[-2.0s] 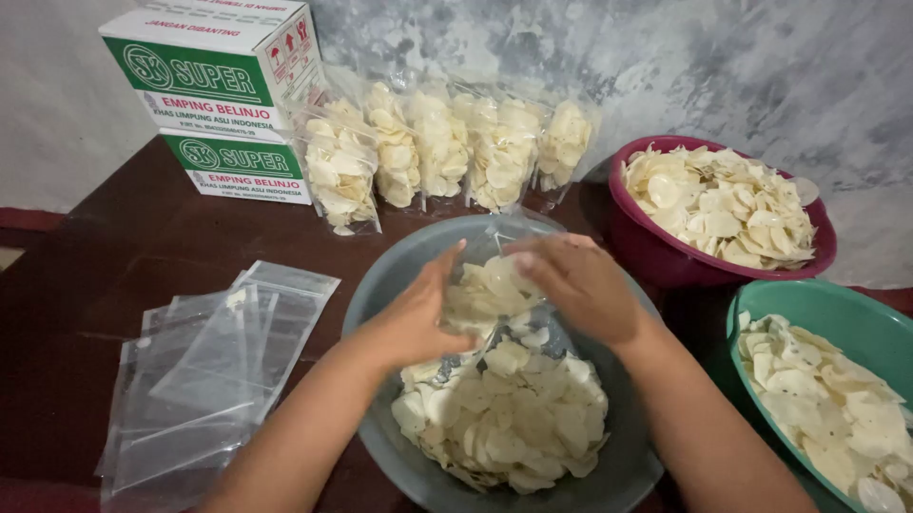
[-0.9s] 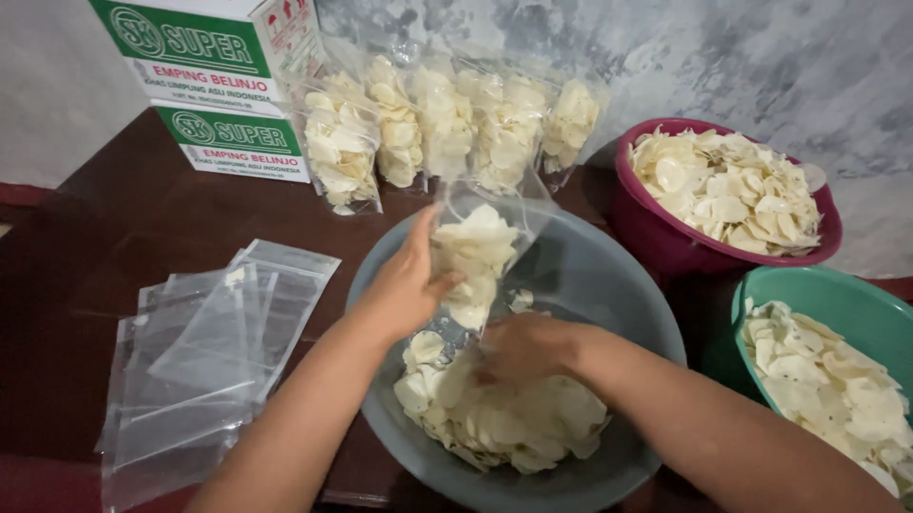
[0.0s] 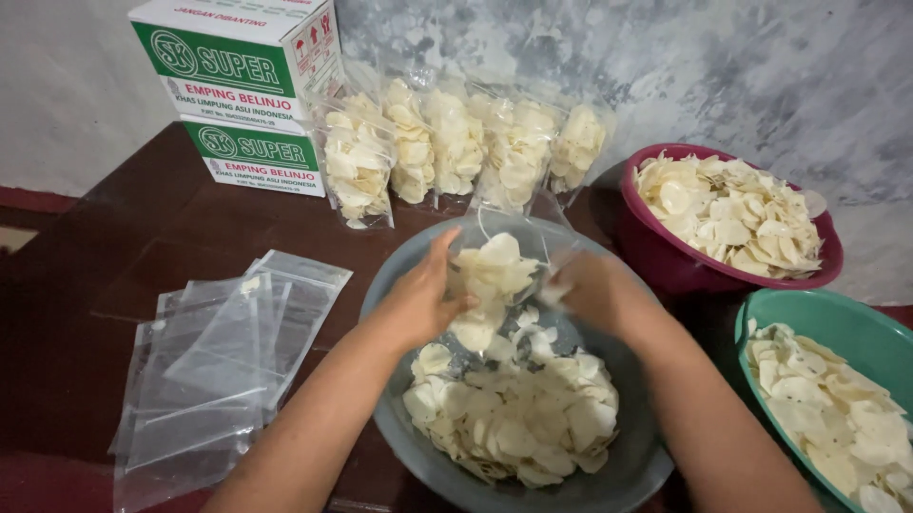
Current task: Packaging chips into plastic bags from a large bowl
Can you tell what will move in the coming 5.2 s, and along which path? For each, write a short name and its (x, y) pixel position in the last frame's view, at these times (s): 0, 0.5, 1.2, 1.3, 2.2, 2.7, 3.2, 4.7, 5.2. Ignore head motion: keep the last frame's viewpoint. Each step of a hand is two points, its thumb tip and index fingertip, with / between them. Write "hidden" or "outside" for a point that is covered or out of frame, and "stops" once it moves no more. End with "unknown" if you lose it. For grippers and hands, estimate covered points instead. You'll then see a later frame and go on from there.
clear plastic bag of chips: (495, 279) (505, 292) (489, 258) (493, 256) (507, 291) (506, 291) (511, 303) (494, 326) (497, 323)
small handful of pale chips: (556, 289) (578, 234) hidden hidden hidden hidden hidden hidden hidden
handful of pale chips: hidden hidden hidden (514, 398) (599, 225) (568, 240) hidden hidden hidden
left hand: (470, 304)/(456, 230) (472, 326)/(473, 257) (466, 292)/(448, 222) (471, 293)/(452, 222) (471, 327)/(470, 259) (463, 328)/(471, 262) (467, 335)/(471, 259) (482, 360)/(477, 288) (483, 353)/(472, 285)
right hand: (551, 297)/(550, 284) (546, 238)/(564, 215) (516, 422)/(502, 375) (525, 436)/(502, 391) (600, 211)/(652, 181) (551, 264)/(564, 209) (566, 264)/(549, 256) (538, 364)/(511, 332) (543, 339)/(530, 314)

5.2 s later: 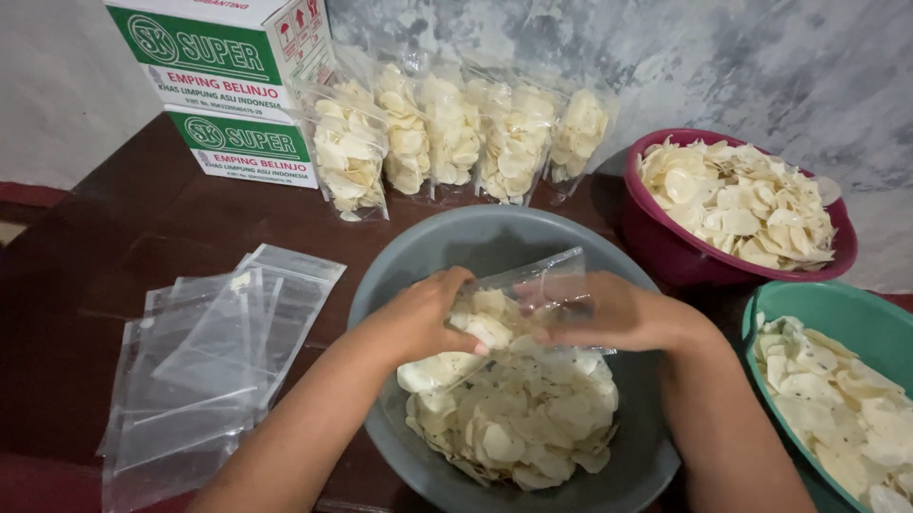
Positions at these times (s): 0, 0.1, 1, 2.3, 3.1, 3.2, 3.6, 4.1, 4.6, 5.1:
left hand: (482, 353)/(470, 283) (476, 353)/(472, 286) (483, 349)/(470, 282) (477, 335)/(464, 273) (485, 347)/(477, 276) (482, 342)/(469, 275) (481, 348)/(475, 274) (484, 339)/(460, 278) (479, 350)/(466, 286) (486, 354)/(477, 286)
right hand: (542, 339)/(529, 312) (540, 358)/(519, 322) (538, 353)/(520, 319) (547, 326)/(538, 321) (542, 342)/(521, 334) (554, 319)/(530, 310) (544, 345)/(516, 298) (548, 308)/(534, 278) (534, 344)/(509, 296) (549, 358)/(502, 310)

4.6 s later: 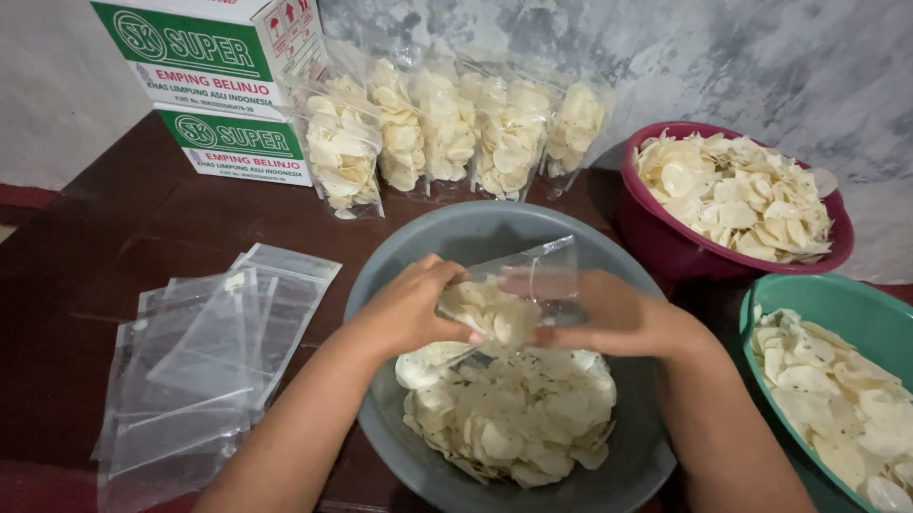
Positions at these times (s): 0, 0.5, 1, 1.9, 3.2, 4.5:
right hand: (529, 341)/(504, 293) (544, 355)/(496, 307) (549, 332)/(545, 310) (530, 324)/(535, 284) (539, 330)/(534, 310) (536, 345)/(523, 312)

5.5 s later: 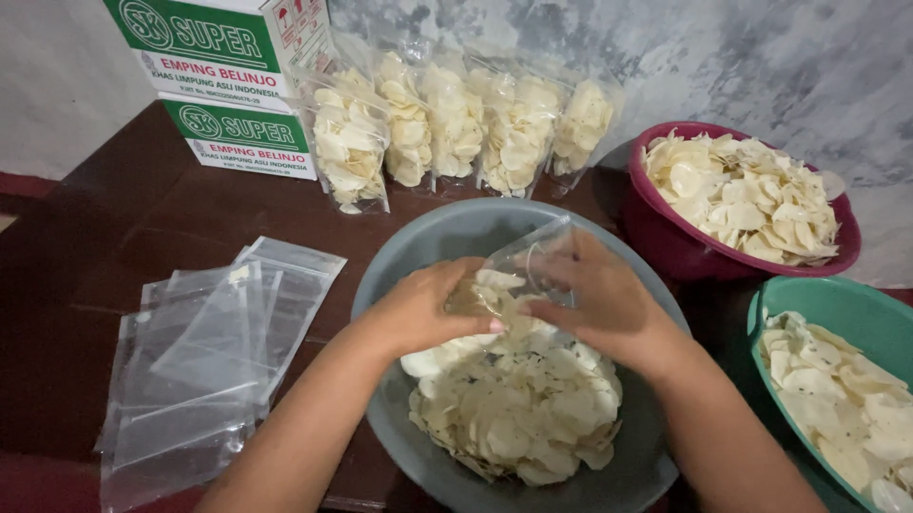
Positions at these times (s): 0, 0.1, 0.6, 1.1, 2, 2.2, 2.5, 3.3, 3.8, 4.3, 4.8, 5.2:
clear plastic bag of chips: (498, 301) (497, 300) (500, 301) (501, 309) (497, 300) (502, 297) (498, 264) (464, 206) (489, 222) (503, 244) (500, 261) (498, 288)
handful of round white chips: hidden hidden hidden hidden hidden hidden (433, 348) (433, 348) (432, 364) (455, 360) (574, 197) (523, 287)
left hand: (494, 326)/(480, 269) (495, 326)/(482, 267) (496, 324)/(481, 273) (501, 334)/(483, 277) (489, 325)/(475, 271) (493, 317)/(475, 271) (475, 283)/(463, 250) (458, 218)/(443, 208) (483, 250)/(462, 222) (490, 275)/(453, 226) (501, 293)/(458, 250) (485, 329)/(456, 275)
right hand: (520, 313)/(521, 275) (521, 319)/(527, 284) (524, 321)/(531, 300) (521, 342)/(521, 313) (526, 311)/(516, 311) (613, 203)/(579, 220) (529, 315)/(517, 314) (459, 355)/(463, 353) (428, 394)/(426, 342) (472, 368)/(467, 348) (575, 202)/(591, 159) (528, 282)/(522, 268)

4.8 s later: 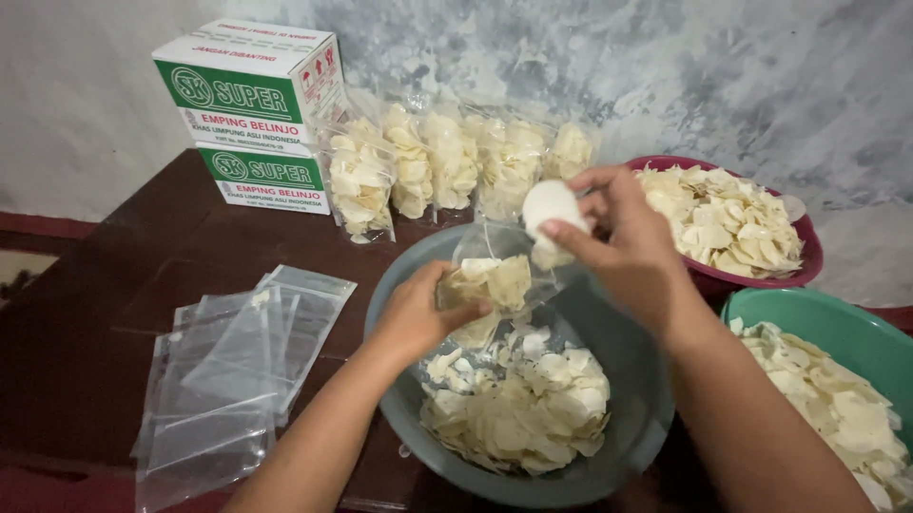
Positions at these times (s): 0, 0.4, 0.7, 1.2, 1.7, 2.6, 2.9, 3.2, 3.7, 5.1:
clear plastic bag of chips: (495, 281) (495, 306) (499, 315) (504, 329) (508, 324) (504, 319) (510, 317) (514, 315) (510, 310) (500, 329)
handful of round white chips: (553, 221) (514, 300) (506, 312) (507, 331) hidden hidden hidden hidden hidden hidden
left hand: (497, 308)/(458, 272) (484, 344)/(457, 295) (484, 348)/(470, 304) (490, 363)/(476, 318) (483, 357)/(476, 322) (489, 353)/(486, 306) (488, 338)/(483, 314) (489, 342)/(484, 325) (498, 334)/(490, 285) (499, 377)/(497, 299)
right hand: (555, 225)/(568, 189) (520, 297)/(514, 285) (528, 317)/(533, 308) (524, 330)/(513, 324) (539, 310)/(530, 300) (531, 320)/(546, 320) (556, 302)/(540, 301) (556, 287)/(537, 281) (571, 283)/(559, 277) (508, 340)/(521, 328)

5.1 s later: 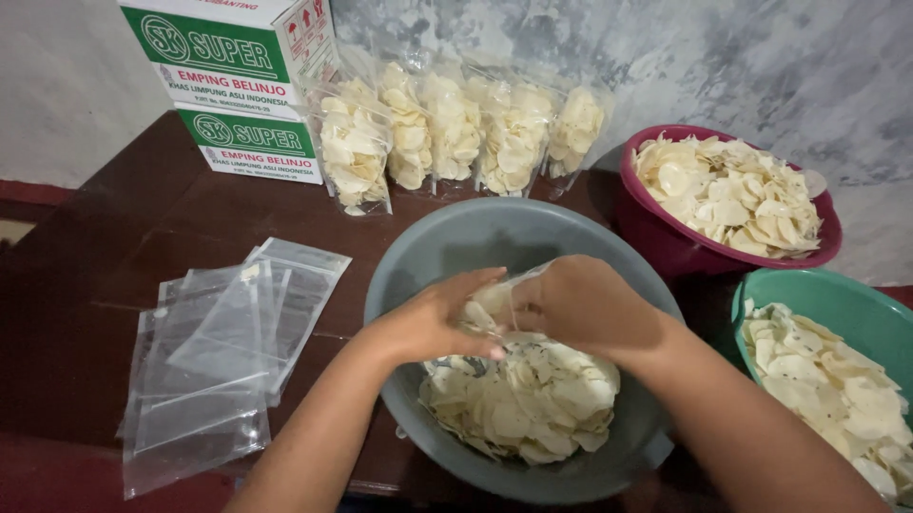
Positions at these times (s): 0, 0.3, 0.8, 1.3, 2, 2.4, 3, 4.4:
clear plastic bag of chips: (502, 308) (505, 296) (510, 300) (514, 308) (508, 305) (502, 315) (502, 302) (494, 277)
left hand: (500, 358)/(499, 277) (502, 337)/(499, 275) (500, 332)/(489, 303) (490, 348)/(497, 281) (486, 340)/(489, 302) (485, 348)/(495, 297) (501, 335)/(497, 282) (496, 319)/(467, 263)
right hand: (510, 319)/(524, 307) (548, 307)/(540, 315) (543, 291)/(521, 291) (565, 293)/(540, 291) (547, 287)/(562, 298) (520, 302)/(528, 312) (536, 291)/(496, 284) (577, 220)/(566, 200)

